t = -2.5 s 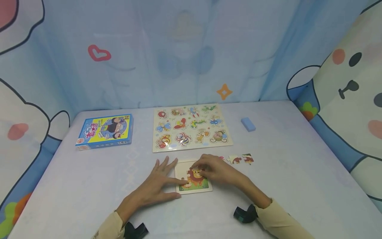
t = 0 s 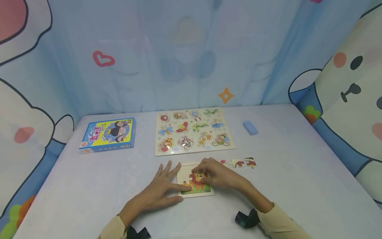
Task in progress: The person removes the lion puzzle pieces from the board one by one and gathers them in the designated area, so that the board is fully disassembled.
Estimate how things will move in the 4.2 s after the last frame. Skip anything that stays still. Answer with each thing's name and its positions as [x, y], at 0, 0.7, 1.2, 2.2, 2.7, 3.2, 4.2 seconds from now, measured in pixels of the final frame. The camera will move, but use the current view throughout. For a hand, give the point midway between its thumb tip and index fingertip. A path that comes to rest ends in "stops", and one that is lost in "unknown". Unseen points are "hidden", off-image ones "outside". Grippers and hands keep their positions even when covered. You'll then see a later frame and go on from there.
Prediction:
red-brown lion mane puzzle piece: [195, 179] [195, 178] [195, 177] [216, 159] [241, 175] stops
right hand: [206, 175] [206, 173] [204, 173] [227, 155] [250, 167] [251, 169] [252, 169]

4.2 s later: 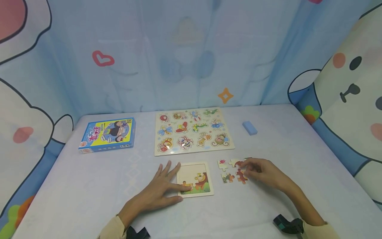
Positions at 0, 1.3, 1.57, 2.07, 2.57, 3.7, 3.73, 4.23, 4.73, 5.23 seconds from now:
yellow lion face puzzle piece: [202, 177] [199, 174] [199, 174] [199, 174] [199, 173] [200, 171] [200, 171] [204, 168] [225, 162] [252, 168]
right hand: [252, 169] [213, 172] [212, 173] [213, 173] [213, 172] [212, 167] [212, 167] [217, 163] [240, 156] [262, 162]

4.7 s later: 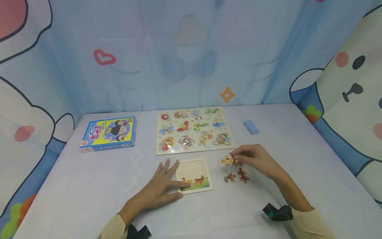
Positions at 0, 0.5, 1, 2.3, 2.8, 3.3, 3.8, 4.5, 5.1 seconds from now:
yellow lion face puzzle piece: [227, 161] [253, 168] [257, 175] stops
right hand: [241, 156] [264, 162] [266, 169] [265, 168] [265, 165] [233, 161] [201, 174] [199, 180] [198, 180]

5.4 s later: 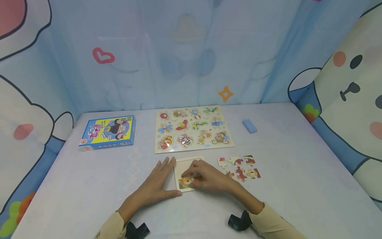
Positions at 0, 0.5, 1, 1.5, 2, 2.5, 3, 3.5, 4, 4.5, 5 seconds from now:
orange lion cub corner puzzle piece: [185, 182] [185, 182] [185, 181] [184, 181] [184, 182] [185, 181] [200, 168] [230, 179] [235, 191] [234, 192] [233, 194]
right hand: [197, 179] [196, 179] [196, 178] [195, 177] [196, 176] [196, 175] [212, 163] [240, 173] [245, 184] [244, 184] [221, 170]

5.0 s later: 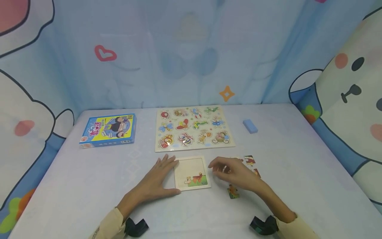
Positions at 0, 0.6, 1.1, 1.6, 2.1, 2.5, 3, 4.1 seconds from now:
right hand: [221, 170] [205, 171] [204, 173] stops

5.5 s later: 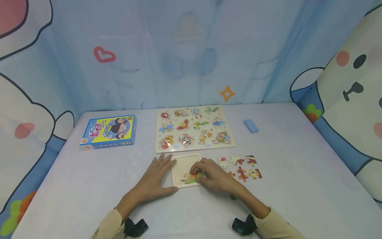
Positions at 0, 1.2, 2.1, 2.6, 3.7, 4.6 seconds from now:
green and orange lion legs puzzle piece: [190, 179] [189, 180] [202, 169] [237, 176] [248, 191] [249, 191]
right hand: [204, 175] [201, 175] [218, 162] [248, 168] [259, 182] [259, 182]

